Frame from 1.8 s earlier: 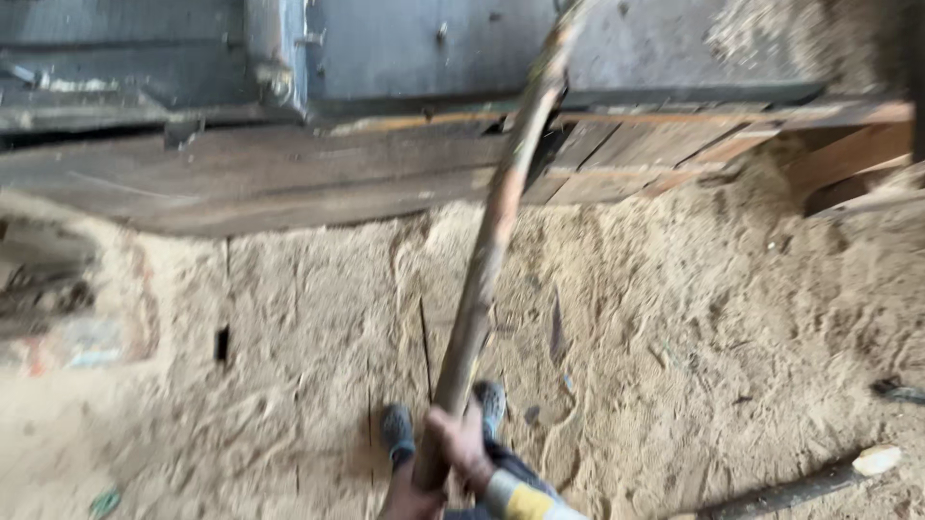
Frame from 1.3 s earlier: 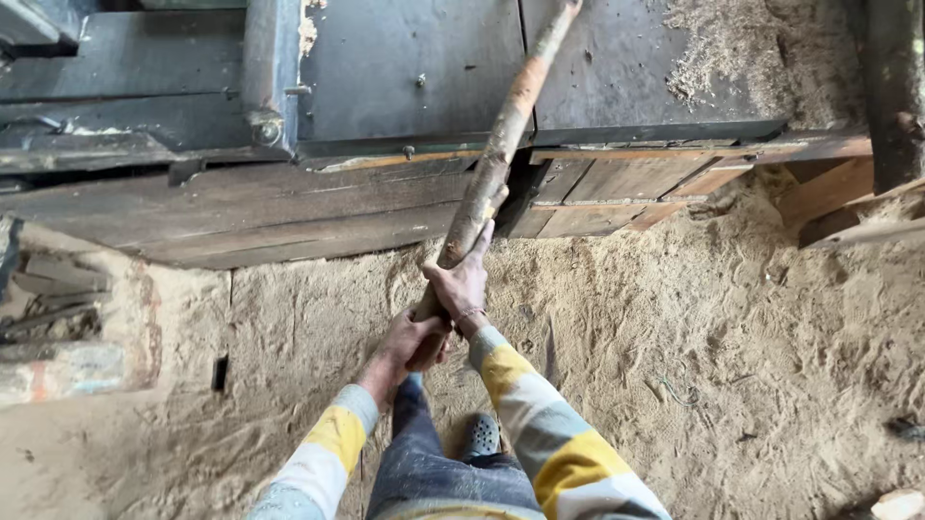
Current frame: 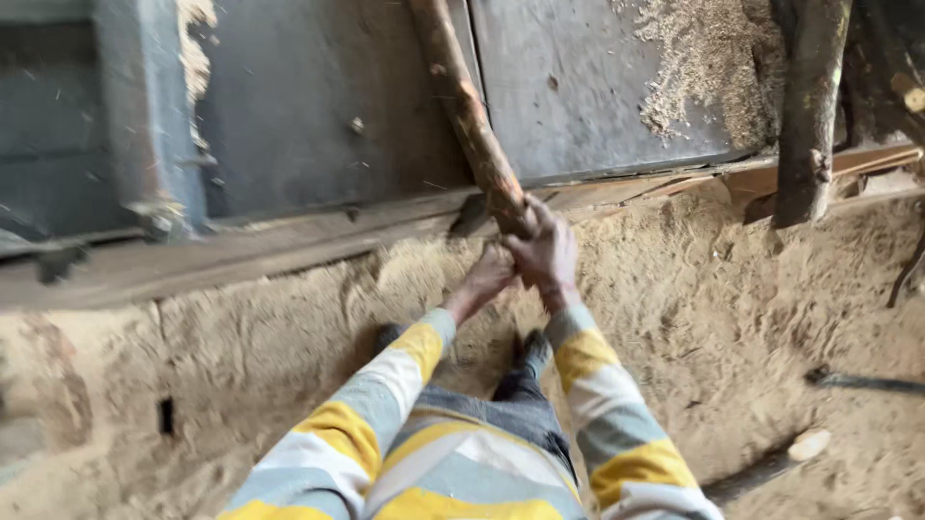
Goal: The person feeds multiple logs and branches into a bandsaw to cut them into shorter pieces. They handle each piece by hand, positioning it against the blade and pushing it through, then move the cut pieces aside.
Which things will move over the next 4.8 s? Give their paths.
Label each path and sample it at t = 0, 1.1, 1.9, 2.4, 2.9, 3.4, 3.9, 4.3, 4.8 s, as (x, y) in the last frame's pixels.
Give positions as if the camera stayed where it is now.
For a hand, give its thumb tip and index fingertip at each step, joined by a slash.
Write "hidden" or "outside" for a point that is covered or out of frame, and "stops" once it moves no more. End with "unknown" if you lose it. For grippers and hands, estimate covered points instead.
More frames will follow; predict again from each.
medium log with orange patches: (465, 108) (499, 53) (538, 45) hidden hidden hidden hidden hidden hidden
thick log with yellow-green marks: (812, 101) (812, 101) (812, 101) (750, 112) (741, 90) (697, 144) (671, 139) (650, 137) (640, 125)
left hand: (531, 260)/(525, 238) (569, 156)/(513, 105) (558, 124)/(529, 73) (631, 125)/(627, 130) (722, 217)/(676, 206) (636, 332)/(579, 289) (625, 317)/(586, 286) (617, 323)/(594, 294) (659, 343)/(634, 335)
right hand: (506, 234)/(530, 191) (519, 113)/(556, 97) (589, 129)/(605, 125) (742, 204)/(714, 208) (703, 160)/(663, 173) (660, 257)/(606, 250) (607, 251)/(598, 253) (603, 263)/(580, 257) (621, 279)/(659, 268)

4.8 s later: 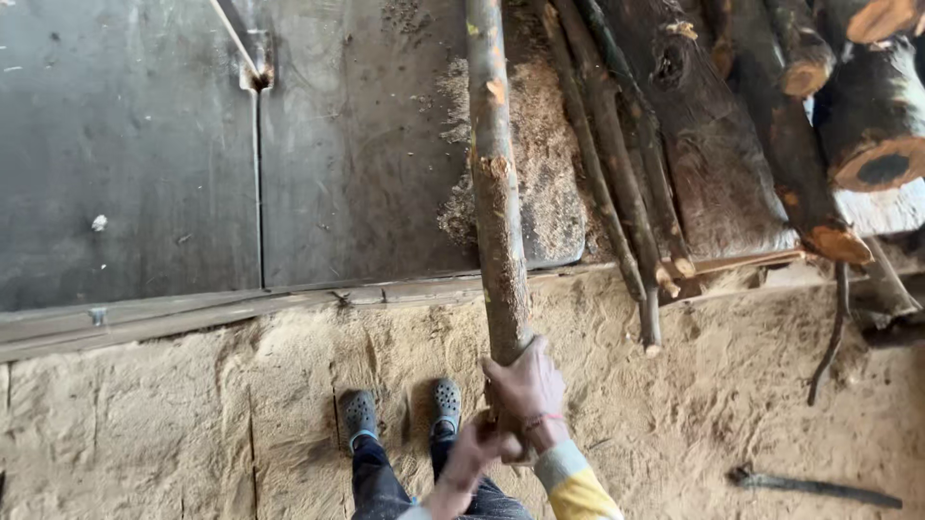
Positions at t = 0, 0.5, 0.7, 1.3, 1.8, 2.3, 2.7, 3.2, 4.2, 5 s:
thick log with yellow-green marks: (497, 202) (513, 229) (510, 245) (523, 237) (583, 233) (630, 197) stops
slender pale branch: (590, 159) (590, 159) (590, 159) (616, 160) (506, 182) (378, 207) (334, 204) (127, 303) (142, 184) (246, 118)
long crooked knobby branch: (619, 166) (619, 166) (619, 166) (629, 162) (567, 364) (413, 196) (413, 192) (437, 198) stops
left hand: (517, 435)/(511, 419) (558, 462)/(522, 420) (556, 462)/(528, 434) (604, 458)/(585, 441) (697, 451)/(667, 423) (543, 411)/(528, 398) (376, 351)/(373, 358) (165, 456)/(136, 439) (346, 300)/(327, 283) (389, 230)/(371, 216)
right hand: (483, 362)/(530, 347) (521, 395)/(504, 383) (547, 372)/(563, 349) (626, 281)/(652, 245) (548, 319)/(572, 295) (355, 392)/(380, 350) (399, 345)/(406, 331) (208, 333)/(237, 322) (293, 262)/(314, 230) (337, 189)/(346, 156)

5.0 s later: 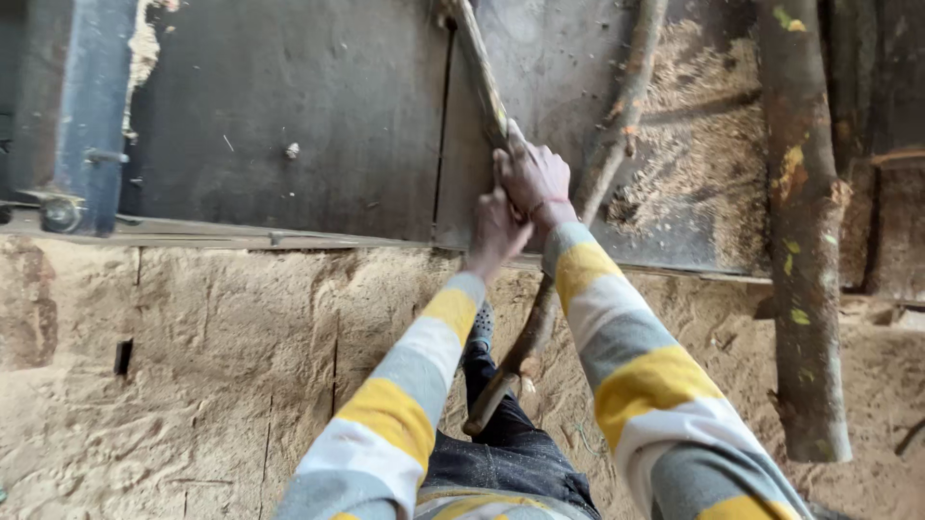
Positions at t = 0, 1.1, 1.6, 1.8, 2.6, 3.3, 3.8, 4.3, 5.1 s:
long crooked knobby branch: (600, 188) (437, 244) (361, 269) (348, 264) (446, 238) (526, 187) (487, 158) (391, 112) (357, 39)
left hand: (532, 206)/(515, 186) (380, 404)/(389, 421) (341, 427)/(343, 447) (334, 428)/(335, 451) (449, 244)/(494, 282) (516, 205)/(559, 242) (464, 234)/(451, 221) (373, 254)/(366, 206) (323, 66)/(324, 51)
right hand: (497, 154)/(510, 120) (401, 286)/(443, 266) (346, 325)/(396, 287) (336, 325)/(384, 283) (451, 354)/(480, 311) (530, 306)/(559, 258) (478, 231)/(495, 201) (388, 191)/(417, 161) (531, 281)/(518, 280)

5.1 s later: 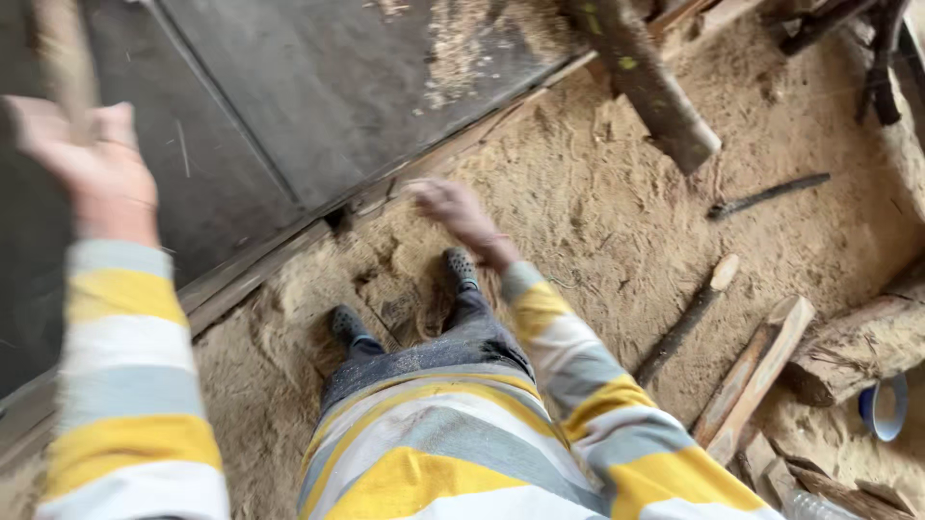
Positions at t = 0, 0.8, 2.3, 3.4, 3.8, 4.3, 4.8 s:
thick log with yellow-green marks: (639, 72) (599, 29) outside outside (278, 349) (367, 274) (373, 244)
left hand: (63, 118)/(55, 104) (526, 258)/(521, 253) outside (282, 487)/(364, 474) (404, 427)/(423, 383) (531, 322)/(448, 310) (563, 325)/(485, 285)
right hand: (418, 188)/(411, 196) (648, 175)/(667, 139) outside (293, 450)/(292, 413) (352, 377)/(355, 351) (431, 306)/(413, 266) (453, 298)/(436, 245)

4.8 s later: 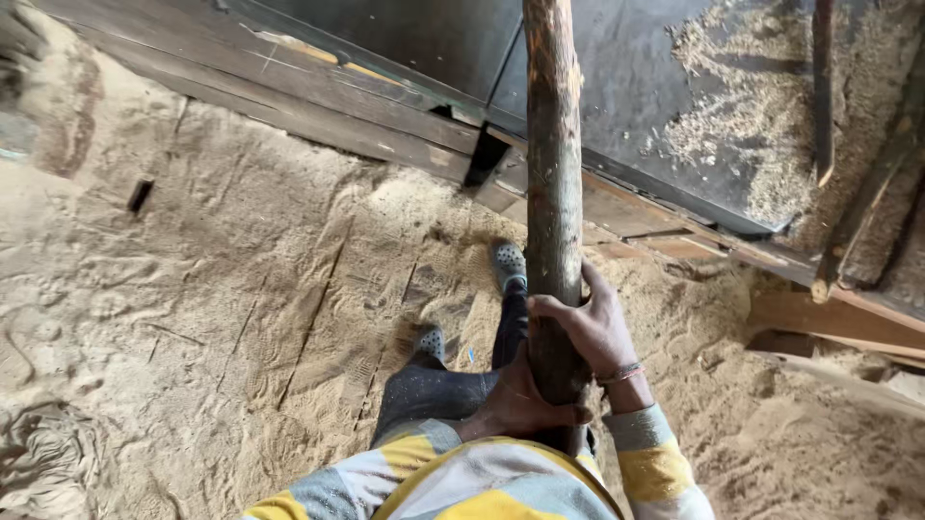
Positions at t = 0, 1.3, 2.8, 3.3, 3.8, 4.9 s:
thick log with yellow-green marks: (555, 202) (606, 88) (569, 46) outside outside hidden
thin reddish-brown branch: (822, 90) (822, 90) (822, 90) (822, 90) (807, 12) (487, 95)
left hand: (577, 416)/(545, 334) (605, 266)/(589, 229) (595, 228)/(561, 168) (598, 137)/(583, 94) (638, 36)/outside (411, 300)/(431, 290)
right hand: (534, 305)/(555, 266) (596, 159)/(592, 149) (560, 157)/(613, 95) (582, 58)/(637, 8) (738, 146)/(771, 129) (425, 247)/(462, 205)

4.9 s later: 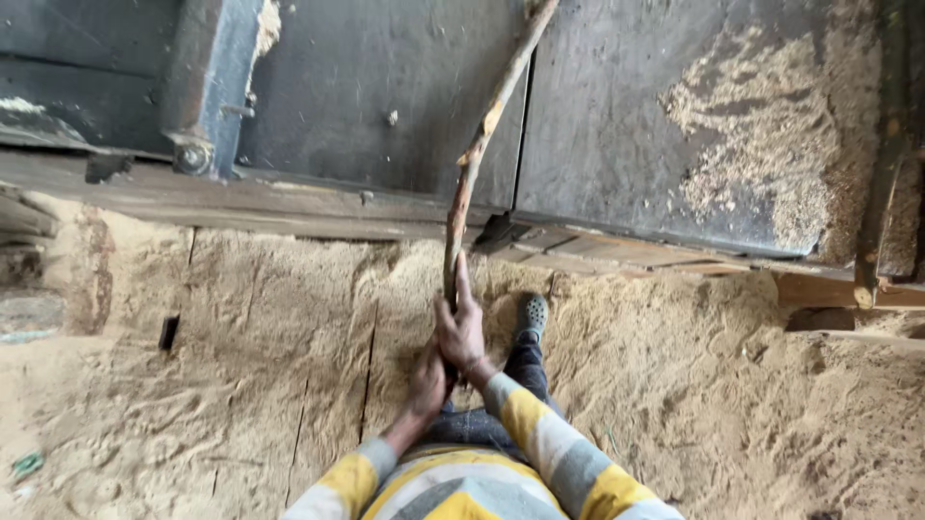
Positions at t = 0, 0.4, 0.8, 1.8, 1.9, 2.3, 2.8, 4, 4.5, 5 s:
thin reddish-brown branch: (474, 159) (499, 83) (532, 79) (591, 27) (593, 12) outside hidden hidden hidden hidden
thin greenish branch: (885, 152) (885, 152) (885, 152) (885, 152) (863, 163) (852, 145) (649, 132) (495, 148) (562, 91) (601, 94)
left hand: (435, 347)/(450, 332) (493, 208)/(517, 209) (553, 226)/(567, 232) (605, 76)/(592, 77) (632, 63)/(608, 46) (622, 220)/(613, 205) (538, 293)/(528, 263) (512, 293)/(495, 235) (573, 281)/(553, 222) (563, 239)/(549, 206)
right hand: (440, 300)/(467, 254) (494, 162)/(506, 135) (541, 182)/(555, 149) (737, 212)/(731, 206) (777, 247)/(803, 237) (781, 260)/(792, 253) (527, 278)/(523, 281) (507, 232)/(524, 214) (558, 229)/(572, 184) (557, 185)/(560, 181)

